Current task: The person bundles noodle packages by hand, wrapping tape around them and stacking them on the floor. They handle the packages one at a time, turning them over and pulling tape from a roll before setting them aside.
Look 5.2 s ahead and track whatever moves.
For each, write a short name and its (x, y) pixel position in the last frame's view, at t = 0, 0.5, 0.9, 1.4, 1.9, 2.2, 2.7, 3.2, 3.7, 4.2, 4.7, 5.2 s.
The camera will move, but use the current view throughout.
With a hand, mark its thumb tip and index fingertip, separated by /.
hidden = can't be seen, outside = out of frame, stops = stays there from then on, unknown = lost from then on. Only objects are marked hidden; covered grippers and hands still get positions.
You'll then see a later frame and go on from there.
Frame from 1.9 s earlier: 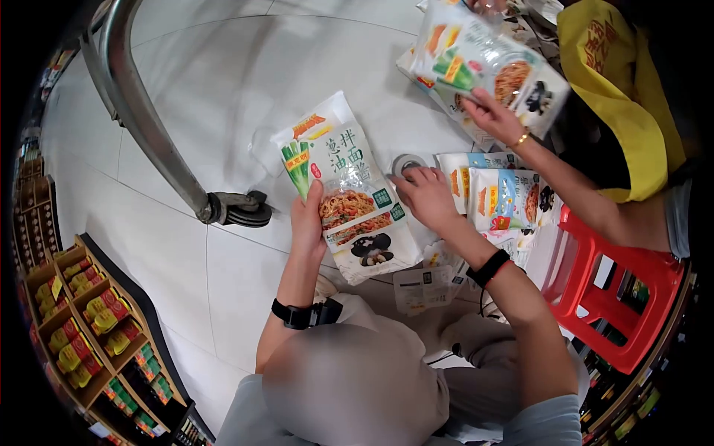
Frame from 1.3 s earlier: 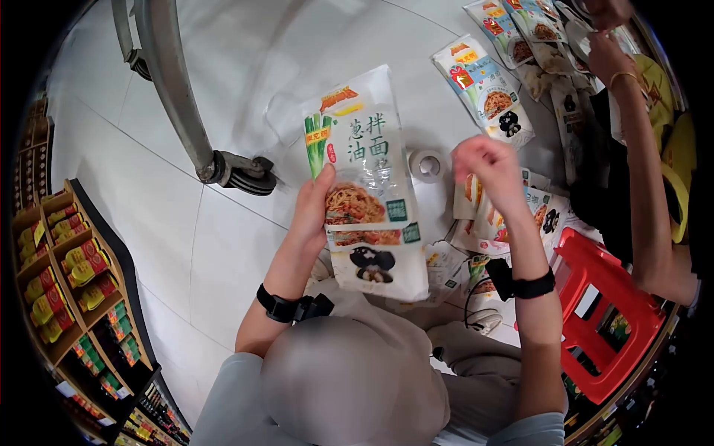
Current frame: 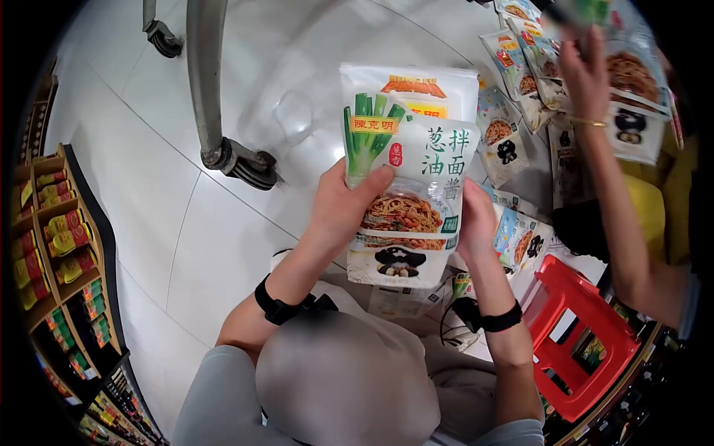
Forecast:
noodle package bundled with green sauce packet: (407, 178) (401, 192) (400, 178) (393, 173) (395, 148) (374, 109) (421, 135) (373, 97) (389, 93) stops
clear tape roll: (427, 180) (427, 180) (427, 180) (427, 180) (427, 180) (427, 180) (428, 180) (428, 180) (532, 266) (537, 282) hidden hidden
white and blue noodle package: (520, 239) (520, 239) (520, 239) (520, 239) (520, 239) (520, 239) (520, 239) (520, 239) (520, 239) (528, 243) (460, 250) (390, 227)
left hand: (384, 162)/(386, 157) (393, 167)/(380, 165) (389, 185)/(381, 170) (371, 197)/(361, 156) (376, 176)/(371, 161) (365, 133)/(358, 127) (398, 185)/(390, 154) (361, 120)/(354, 111) (377, 113)/(353, 97) (495, 234)/(505, 206) (445, 205)/(440, 195) (402, 177)/(402, 159)
right hand: (462, 177)/(437, 169) (410, 187)/(416, 180) (422, 168)/(416, 169) (423, 154)/(405, 168) (421, 137)/(416, 148) (435, 160)/(445, 146) (461, 125)/(437, 125) (426, 199)/(433, 187) (532, 280)/(539, 281) (544, 260)/(549, 255) (476, 280)/(479, 267) (492, 290)/(503, 284)

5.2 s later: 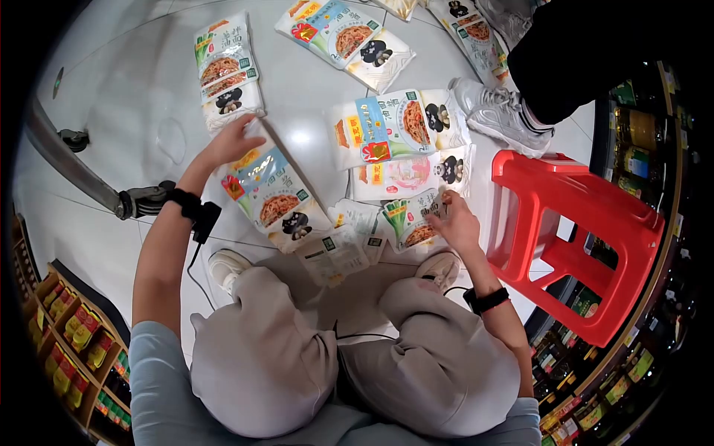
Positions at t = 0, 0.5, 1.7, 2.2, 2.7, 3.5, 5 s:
clear tape roll: hidden hidden (322, 183) (328, 230) (325, 216) (368, 174) hidden
white and blue noodle package: (271, 192) (282, 176) (293, 206) stops
green scallion sauce packet: (414, 221) (393, 241) (280, 164) stops
left hand: (260, 140)/(259, 123) (276, 176)/(279, 147) (271, 173)/(275, 172) (240, 184)/(245, 191) (183, 198)/(188, 205) (200, 187)/(201, 190) (248, 171)/(249, 175)
right hand: (432, 210)/(445, 198) (402, 229)/(416, 212) (329, 182)/(312, 150) (308, 215)/(312, 198) (328, 200)/(333, 200) (338, 160)/(342, 167) (329, 154)/(332, 157)

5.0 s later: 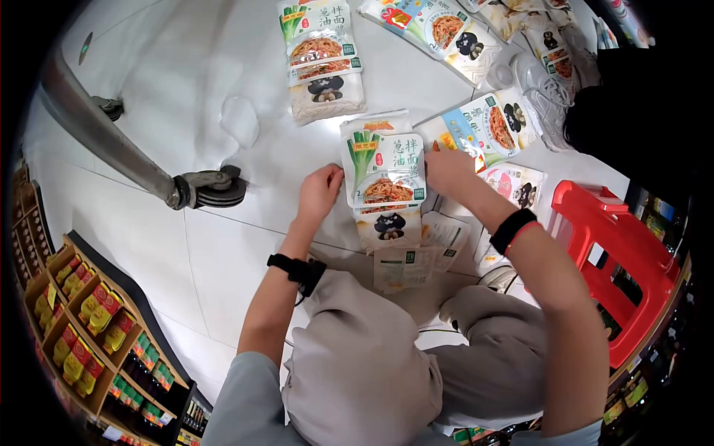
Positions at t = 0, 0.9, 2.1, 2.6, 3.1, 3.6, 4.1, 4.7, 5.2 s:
clear tape roll: hidden (417, 224) (510, 291) (495, 295) (491, 292) (556, 279) (576, 242) hidden hidden
white and blue noodle package: (387, 210) (360, 202) (451, 243) (451, 243) (452, 241) (449, 212) (459, 211) (537, 251) (556, 265)
green scallion sauce packet: (386, 169) (380, 181) (472, 227) (457, 247) (467, 237) (420, 207) (445, 175) (525, 260) (557, 255)
left hand: (341, 170)/(339, 173) (340, 150)/(346, 160) (441, 190)/(445, 190) (437, 209)/(444, 210) (473, 236)/(459, 205) (407, 166)/(446, 169) (412, 144)/(449, 154) (505, 238)/(517, 203) (553, 203)/(552, 205)
right hand: (435, 167)/(434, 170) (410, 197)/(399, 187) (509, 257)/(492, 238) (489, 257)/(477, 241) (485, 251)/(473, 242) (551, 284)/(540, 279) (572, 225)/(561, 231) (487, 203)/(478, 185) (598, 286)/(599, 250)

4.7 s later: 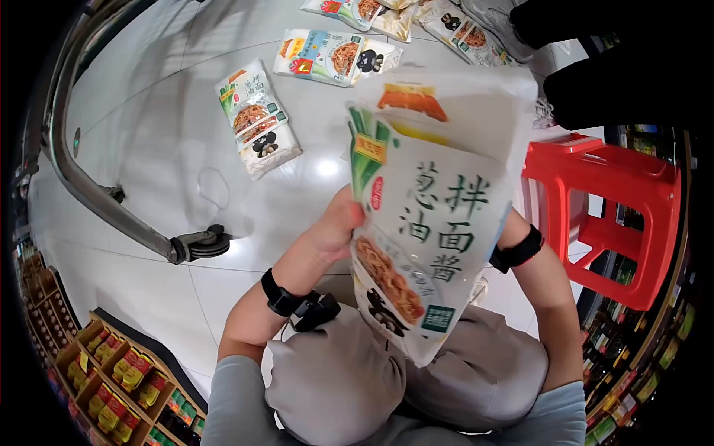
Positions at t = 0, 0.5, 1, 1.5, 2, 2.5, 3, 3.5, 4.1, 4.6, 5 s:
clear tape roll: hidden hidden hidden hidden hidden (430, 299) (423, 312) (448, 248) (431, 239) (410, 239) (415, 239)
white and blue noodle package: (441, 212) (470, 219) (479, 277) (406, 306) (411, 310) (348, 312) (371, 304) (380, 227) (372, 224) (355, 207) (355, 226)
green scallion sauce packet: (419, 223) (459, 207) (464, 288) (380, 328) (384, 329) (373, 345) (360, 363) hidden hidden hidden hidden
left hand: (344, 203)/(398, 176) (380, 157)/(434, 162) (411, 249)/(440, 217) (391, 263)/(413, 282) (388, 285)/(409, 301) (361, 302)/(379, 303) (353, 276)/(360, 252) (377, 210)/(376, 202) (364, 225)/(361, 205) (346, 215)/(338, 189) (339, 226)/(348, 206)
right hand: (409, 191)/(396, 178) (499, 215)/(453, 174) (471, 237)/(439, 193) (401, 277)/(379, 264) (406, 287)/(384, 272) (394, 296)/(383, 293) (402, 294)/(390, 283) (412, 215)/(408, 218) (396, 217)/(408, 224) (389, 213)/(394, 219) (396, 219)/(389, 221)

